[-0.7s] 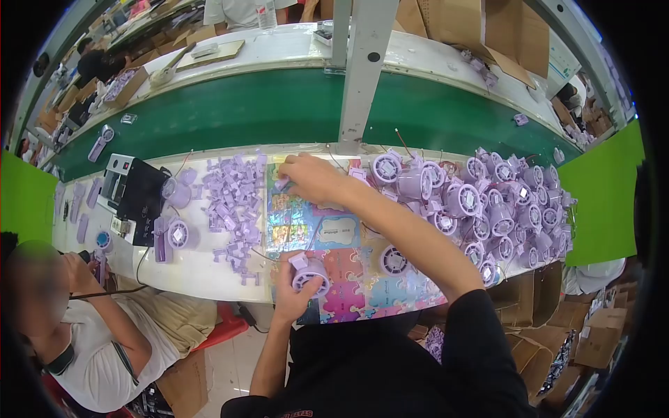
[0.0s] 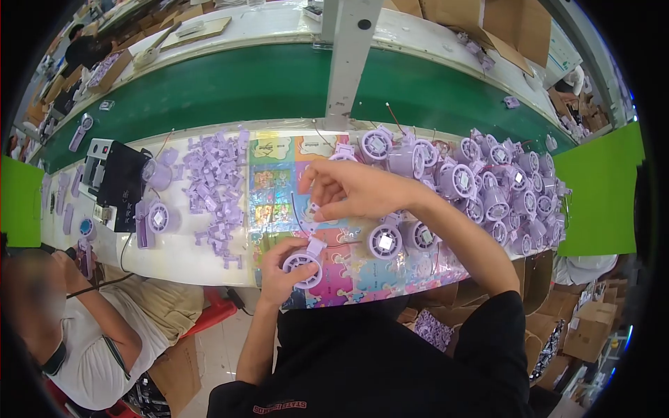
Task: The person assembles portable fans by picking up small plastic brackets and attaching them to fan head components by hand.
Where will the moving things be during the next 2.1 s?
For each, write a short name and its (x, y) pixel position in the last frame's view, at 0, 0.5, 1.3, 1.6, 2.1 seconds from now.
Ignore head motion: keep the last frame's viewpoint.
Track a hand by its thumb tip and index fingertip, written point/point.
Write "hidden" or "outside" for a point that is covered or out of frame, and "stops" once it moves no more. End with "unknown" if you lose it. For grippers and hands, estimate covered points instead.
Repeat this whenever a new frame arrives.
purple round fan head with wires: (302, 269) (301, 270) (298, 272) (311, 276) (364, 287)
small purple plastic bracket: (313, 213) (310, 241) (321, 247) (324, 249) (380, 270)
left hand: (314, 265)/(306, 243) (312, 265)/(311, 250) (287, 249)/(298, 244) (302, 251)/(307, 252) (351, 271)/(360, 266)
right hand: (318, 215)/(311, 203) (312, 250)/(306, 241) (300, 245)/(307, 232) (326, 259)/(328, 241) (380, 281)/(382, 265)

